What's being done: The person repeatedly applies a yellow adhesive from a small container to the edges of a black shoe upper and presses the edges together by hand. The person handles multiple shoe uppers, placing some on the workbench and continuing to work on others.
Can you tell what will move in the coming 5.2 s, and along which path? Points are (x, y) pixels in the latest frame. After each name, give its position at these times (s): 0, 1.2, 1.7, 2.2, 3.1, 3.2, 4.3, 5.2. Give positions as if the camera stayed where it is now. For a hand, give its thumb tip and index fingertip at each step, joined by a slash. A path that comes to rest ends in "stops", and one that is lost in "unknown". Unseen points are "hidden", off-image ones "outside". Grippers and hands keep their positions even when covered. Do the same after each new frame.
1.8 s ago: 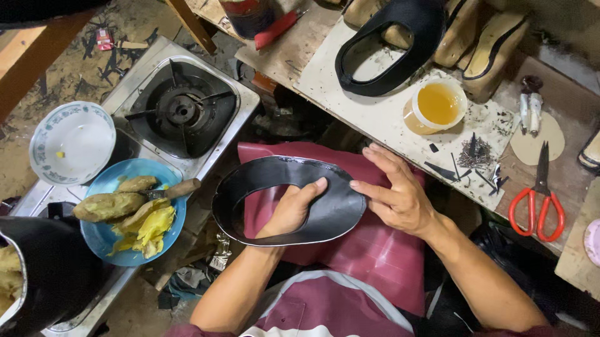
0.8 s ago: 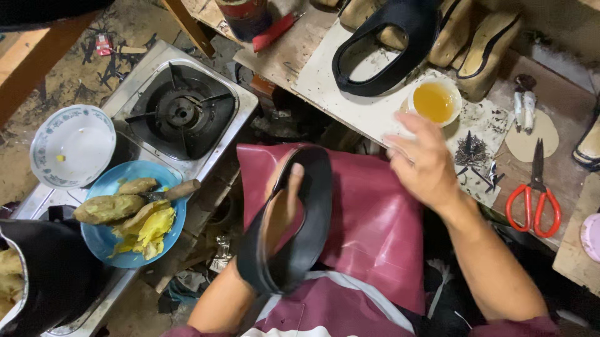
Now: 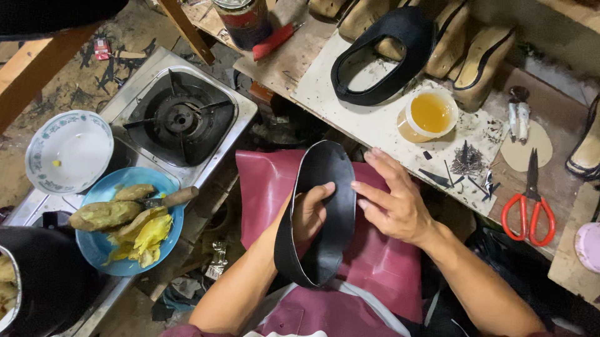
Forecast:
black shoe upper: (323, 217) (335, 210) (334, 205) (334, 204) (330, 176) (330, 177) (323, 157) (302, 179)
left hand: (330, 185)/(342, 171) (340, 194)/(332, 208) (336, 188)/(345, 201) (341, 186)/(352, 196) (349, 193)/(358, 192) (348, 193)/(358, 192) (341, 169)/(349, 168) (334, 173)/(339, 185)
right hand: (366, 201)/(356, 182) (402, 144)/(416, 121) (389, 195)/(387, 179) (379, 214)/(361, 206) (374, 206)/(365, 191) (373, 208)/(362, 193) (364, 218)/(353, 209) (349, 232)/(393, 187)

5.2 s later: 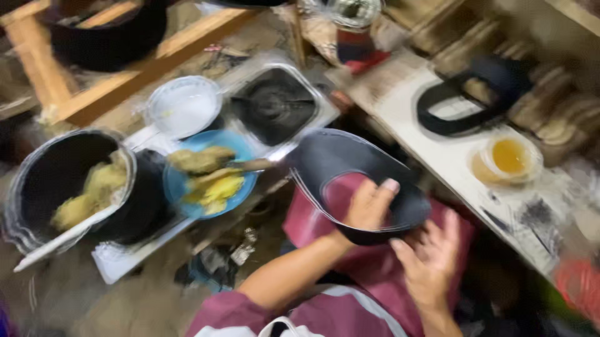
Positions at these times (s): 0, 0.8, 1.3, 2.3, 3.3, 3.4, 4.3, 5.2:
black shoe upper: (361, 183) (494, 325) outside hidden hidden hidden hidden hidden
black shoe upper: (478, 94) (478, 94) (478, 94) (478, 94) (474, 103) (464, 109) (364, 231) (364, 221)
left hand: (395, 184)/(395, 198) outside (415, 329)/(425, 326) outside (412, 125)/(411, 126) (405, 134)/(407, 130) (425, 236)/(411, 234) (401, 234)/(411, 215)
right hand: (397, 241)/(452, 210) outside outside outside (518, 279)/(541, 259) (522, 273)/(545, 256) (435, 229)/(442, 210) (430, 232)/(436, 213)

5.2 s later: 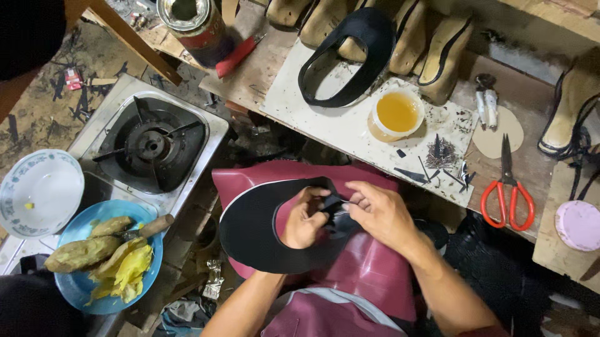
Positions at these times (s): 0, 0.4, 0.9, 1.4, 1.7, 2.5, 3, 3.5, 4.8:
black shoe upper: (277, 227) (289, 221) (271, 188) (288, 188) (320, 205) (277, 215) (292, 221) (316, 214) (320, 188)
left hand: (326, 216)/(329, 193) (322, 210)/(323, 183) (316, 202)/(328, 172) (325, 207)/(338, 177) (330, 201)/(346, 180) (308, 203)/(317, 183) (320, 195)/(328, 177) (315, 197)/(326, 169) (307, 179)/(298, 156)
right hand: (346, 208)/(347, 186) (373, 145)/(392, 112) (366, 199)/(359, 182) (367, 202)/(345, 193) (370, 216)/(343, 202) (387, 140)/(399, 114) (357, 208)/(337, 191) (355, 209)/(347, 197) (339, 202)/(335, 165)

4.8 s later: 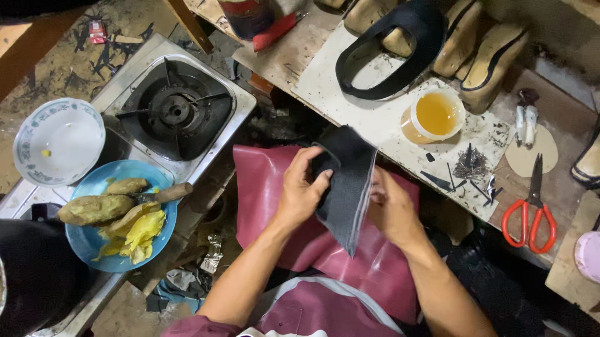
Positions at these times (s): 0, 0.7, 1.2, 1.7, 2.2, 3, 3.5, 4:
black shoe upper: (345, 185) (371, 210) (252, 202) (273, 194) (310, 232) (285, 237) (313, 239) (301, 232)
left hand: (330, 173)/(324, 149) (331, 187)/(336, 186) (333, 190)/(337, 193) (351, 199)/(357, 199) (355, 192)/(361, 202) (333, 188)/(335, 189) (343, 183)/(346, 178) (315, 153)/(320, 148)
right hand: (359, 202)/(361, 164) (371, 185)/(381, 162) (424, 137)/(441, 129) (377, 200)/(364, 180) (383, 210)/(368, 193) (413, 162)/(417, 156) (382, 207)/(366, 190) (413, 161)/(420, 140)

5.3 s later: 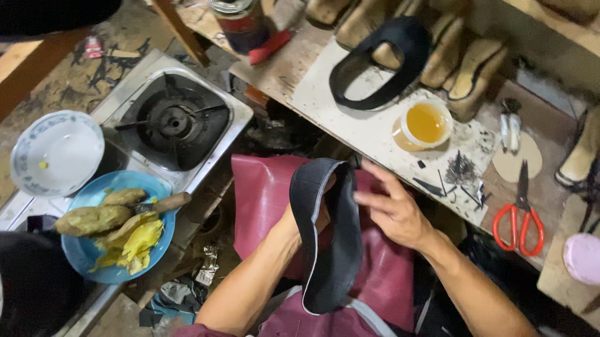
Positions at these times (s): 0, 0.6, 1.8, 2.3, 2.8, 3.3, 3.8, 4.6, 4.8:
black shoe upper: (330, 236) (332, 227) (329, 230) (327, 215) (313, 219) (318, 211) (312, 208) (301, 215) (311, 218)
left hand: (333, 176)/(336, 172) (321, 165)/(340, 174) (344, 203)/(355, 210) (336, 189)/(347, 196) (336, 201)/(329, 214) (337, 199)/(351, 198) (324, 184)/(338, 182) (323, 196)/(334, 193) (336, 204)/(348, 197)
right hand: (373, 209)/(356, 195) (357, 217)/(358, 183) (380, 221)/(362, 214) (363, 224)/(361, 199) (407, 151)/(422, 133) (374, 222)/(357, 210) (366, 227)/(361, 207) (399, 197)/(394, 186) (376, 217)/(359, 203)

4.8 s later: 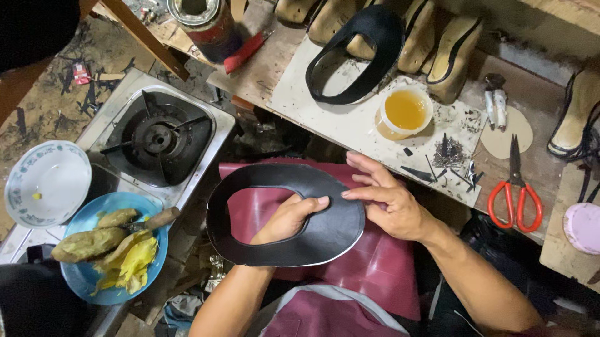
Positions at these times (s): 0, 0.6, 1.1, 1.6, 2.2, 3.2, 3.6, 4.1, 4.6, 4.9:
black shoe upper: (300, 217) (296, 215) (298, 224) (306, 217) (319, 223) (326, 217) (323, 206) (316, 203) (316, 193) (312, 197)
left hand: (322, 200)/(335, 192) (310, 185)/(325, 186) (320, 200)/(333, 194) (312, 191)/(315, 182) (330, 197)/(341, 184) (330, 200)/(314, 227) (327, 190)/(327, 208) (334, 203)/(339, 215) (334, 197)/(342, 199) (333, 195)/(342, 195)
right hand: (365, 209)/(344, 197) (364, 221)/(346, 217) (367, 212)/(350, 208) (391, 134)/(405, 111) (363, 201)/(346, 185) (359, 203)/(346, 188) (352, 224)/(347, 198) (356, 206)/(342, 191) (362, 234)/(348, 223) (357, 244)/(344, 240)

